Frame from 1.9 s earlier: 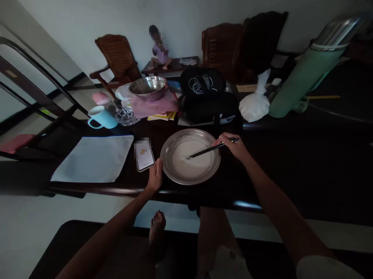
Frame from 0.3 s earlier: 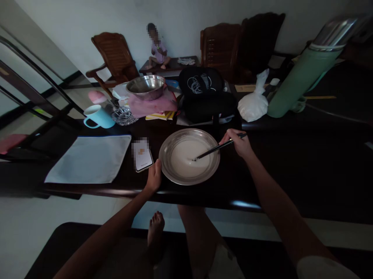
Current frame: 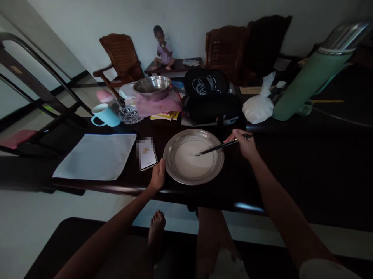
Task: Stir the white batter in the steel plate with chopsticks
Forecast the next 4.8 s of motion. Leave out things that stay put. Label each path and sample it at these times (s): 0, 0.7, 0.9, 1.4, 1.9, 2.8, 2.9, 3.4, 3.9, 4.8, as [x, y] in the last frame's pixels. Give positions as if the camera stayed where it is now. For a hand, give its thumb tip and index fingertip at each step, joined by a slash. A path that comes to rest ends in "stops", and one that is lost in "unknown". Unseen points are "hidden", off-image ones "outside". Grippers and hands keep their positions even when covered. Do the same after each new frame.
pair of black chopsticks: [224, 146] [222, 146] [218, 152] [220, 147] [224, 148] [215, 149] [220, 146] [222, 150] [216, 149] [223, 147]
right hand: [231, 130]/[229, 142] [229, 132]/[226, 143] [225, 135]/[224, 145] [227, 133]/[226, 143] [229, 132]/[227, 145] [223, 137]/[222, 146] [227, 133]/[225, 144] [228, 133]/[227, 145] [224, 136]/[223, 145] [228, 133]/[226, 145]

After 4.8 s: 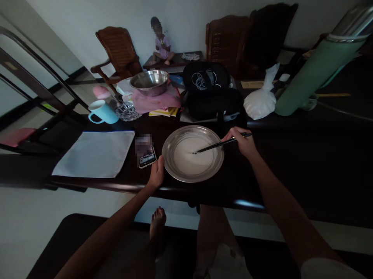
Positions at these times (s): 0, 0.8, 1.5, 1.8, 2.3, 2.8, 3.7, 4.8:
pair of black chopsticks: [223, 143] [222, 146] [222, 144] [219, 143] [222, 146] [215, 147] [223, 143] [223, 143]

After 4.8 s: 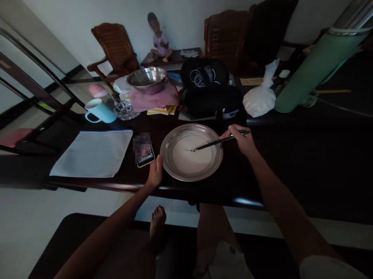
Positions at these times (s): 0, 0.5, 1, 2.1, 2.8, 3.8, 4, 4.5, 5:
pair of black chopsticks: [221, 141] [217, 146] [215, 142] [214, 143] [213, 145] [221, 143] [214, 144] [221, 142] [217, 146]
right hand: [227, 126]/[225, 138] [224, 130]/[222, 141] [222, 130]/[221, 139] [221, 131]/[220, 140] [221, 132]/[219, 142] [226, 127]/[224, 139] [222, 132]/[220, 141] [226, 128]/[224, 139] [224, 129]/[222, 141]

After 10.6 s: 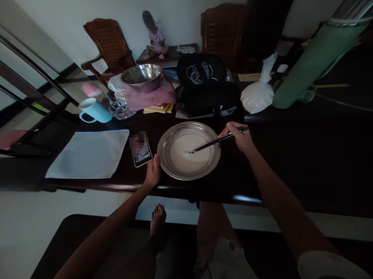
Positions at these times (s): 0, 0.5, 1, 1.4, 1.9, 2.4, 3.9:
right hand: [225, 123]/[223, 136] [223, 125]/[221, 139] [219, 128]/[218, 139] [220, 128]/[218, 138] [220, 127]/[219, 136] [225, 124]/[223, 137] [220, 127]/[219, 137]

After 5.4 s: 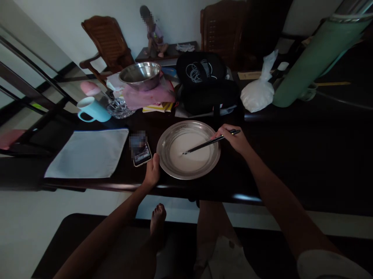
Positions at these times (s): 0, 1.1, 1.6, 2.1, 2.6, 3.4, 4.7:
pair of black chopsticks: [212, 142] [213, 143] [212, 140] [216, 139] [219, 139] [220, 140] [213, 145]
right hand: [219, 128]/[218, 138] [220, 127]/[219, 139] [219, 127]/[218, 137] [223, 124]/[221, 135] [225, 122]/[224, 135] [226, 122]/[224, 136] [220, 127]/[219, 139]

